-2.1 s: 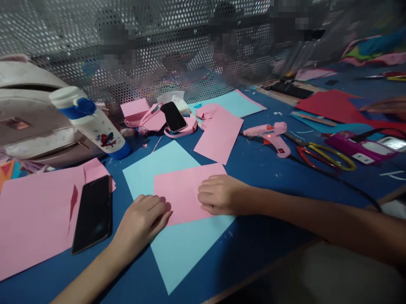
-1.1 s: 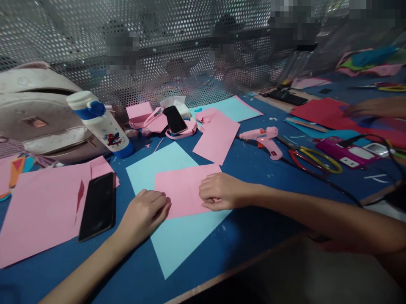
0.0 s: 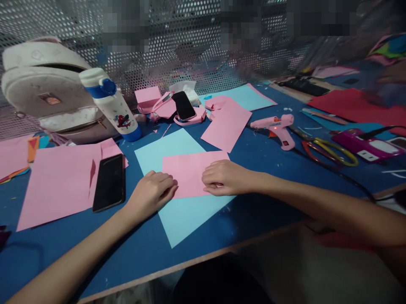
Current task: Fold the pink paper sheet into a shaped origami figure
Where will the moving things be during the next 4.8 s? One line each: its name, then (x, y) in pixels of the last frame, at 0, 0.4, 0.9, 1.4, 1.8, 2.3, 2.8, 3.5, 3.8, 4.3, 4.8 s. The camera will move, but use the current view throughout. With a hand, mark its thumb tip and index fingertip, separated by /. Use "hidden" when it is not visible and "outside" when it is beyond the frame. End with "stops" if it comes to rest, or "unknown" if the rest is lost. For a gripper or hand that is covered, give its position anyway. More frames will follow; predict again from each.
pink origami paper sheet: (192, 174) (192, 175) (175, 180) (172, 173) (169, 173) (169, 174) (169, 175) (169, 174) stops
left hand: (175, 185)/(173, 190) (175, 185)/(173, 191) (152, 196)/(149, 204) (184, 197)/(198, 188) (181, 196)/(200, 188) (178, 196)/(198, 183) (180, 198)/(200, 185) stops
right hand: (205, 188)/(219, 188) (213, 182)/(226, 183) (220, 195)/(209, 188) (212, 180)/(209, 186) (201, 180)/(204, 179) (193, 179)/(199, 178) (193, 178)/(198, 176) (191, 172)/(198, 169) (196, 167)/(201, 170) (196, 168)/(200, 171) (203, 177)/(200, 180)

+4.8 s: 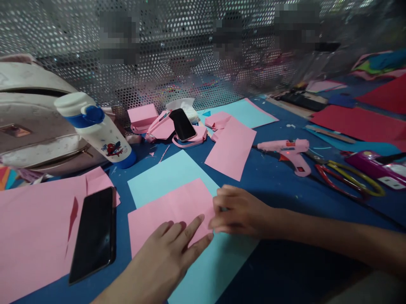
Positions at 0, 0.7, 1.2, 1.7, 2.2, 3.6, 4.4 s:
pink origami paper sheet: (171, 215) (173, 215) (173, 216) (171, 213) (173, 216) (203, 280) (206, 255)
left hand: (185, 249)/(211, 234) (180, 251)/(213, 238) (185, 250)/(205, 232) (196, 256)/(202, 230) (188, 260)/(202, 237) (174, 253)/(188, 239) (175, 240)/(192, 227)
right hand: (215, 229)/(210, 229) (228, 205)/(218, 204) (220, 238)/(213, 234) (222, 247)/(216, 247) (215, 205)/(207, 207) (197, 219)/(215, 209) (195, 208)/(194, 210)

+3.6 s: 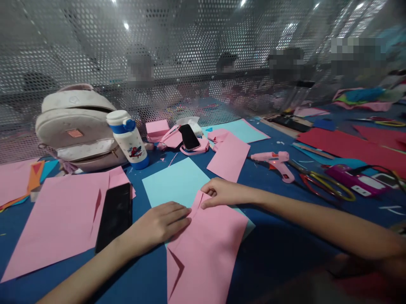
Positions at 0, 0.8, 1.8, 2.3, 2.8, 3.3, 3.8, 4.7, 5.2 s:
pink origami paper sheet: (204, 249) (207, 235) (207, 238) (206, 238) (206, 238) (207, 240) (209, 250) (208, 251) (207, 246)
left hand: (183, 227)/(194, 220) (182, 222)/(196, 215) (184, 222)/(195, 213) (184, 222)/(195, 214) (182, 222)/(195, 214) (185, 223)/(197, 215) (193, 225)/(207, 217) (191, 222)/(208, 213) (188, 221)/(208, 213)
right hand: (201, 206)/(215, 200) (198, 200)/(198, 202) (201, 202)/(201, 208) (208, 209)/(202, 210) (209, 213)/(201, 211) (209, 212)/(205, 215) (212, 215)/(205, 215) (204, 217)/(195, 206) (214, 211)/(205, 205)

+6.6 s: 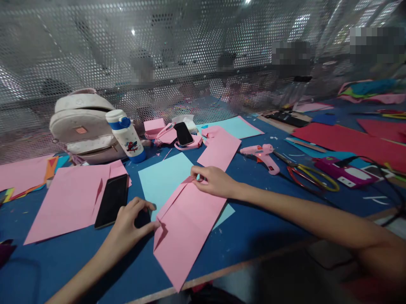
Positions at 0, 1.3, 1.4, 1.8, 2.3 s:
pink origami paper sheet: (189, 226) (185, 194) (185, 195) (187, 201) (185, 205)
left hand: (160, 219)/(155, 212) (167, 181)/(172, 183) (169, 182)/(174, 184) (171, 185)/(174, 192) (168, 183)/(154, 196)
right hand: (196, 182)/(195, 182) (196, 176)/(197, 175) (196, 175)/(201, 178) (194, 176)/(211, 179) (195, 178)/(214, 181)

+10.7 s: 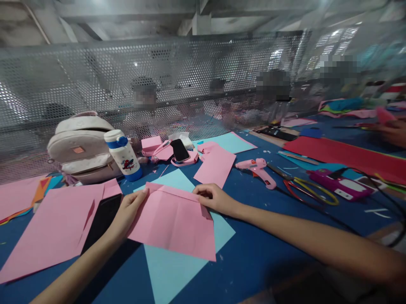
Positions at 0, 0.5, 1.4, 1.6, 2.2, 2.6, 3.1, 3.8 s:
pink origami paper sheet: (174, 220) (170, 225) (173, 224) (176, 222) (198, 239) (199, 240) (199, 238) (197, 245)
left hand: (151, 188)/(149, 204) (148, 188)/(141, 203) (150, 192)/(155, 188) (152, 195)/(158, 188) (171, 222)/(179, 222) (181, 230)/(189, 212) (180, 227)/(192, 215) (179, 224)/(197, 214)
right hand: (194, 198)/(195, 201) (196, 204)/(193, 202) (194, 199)/(196, 199) (195, 196)/(195, 197) (194, 202)/(192, 204) (194, 206)/(192, 211) (197, 214)/(195, 216) (194, 211)/(190, 212)

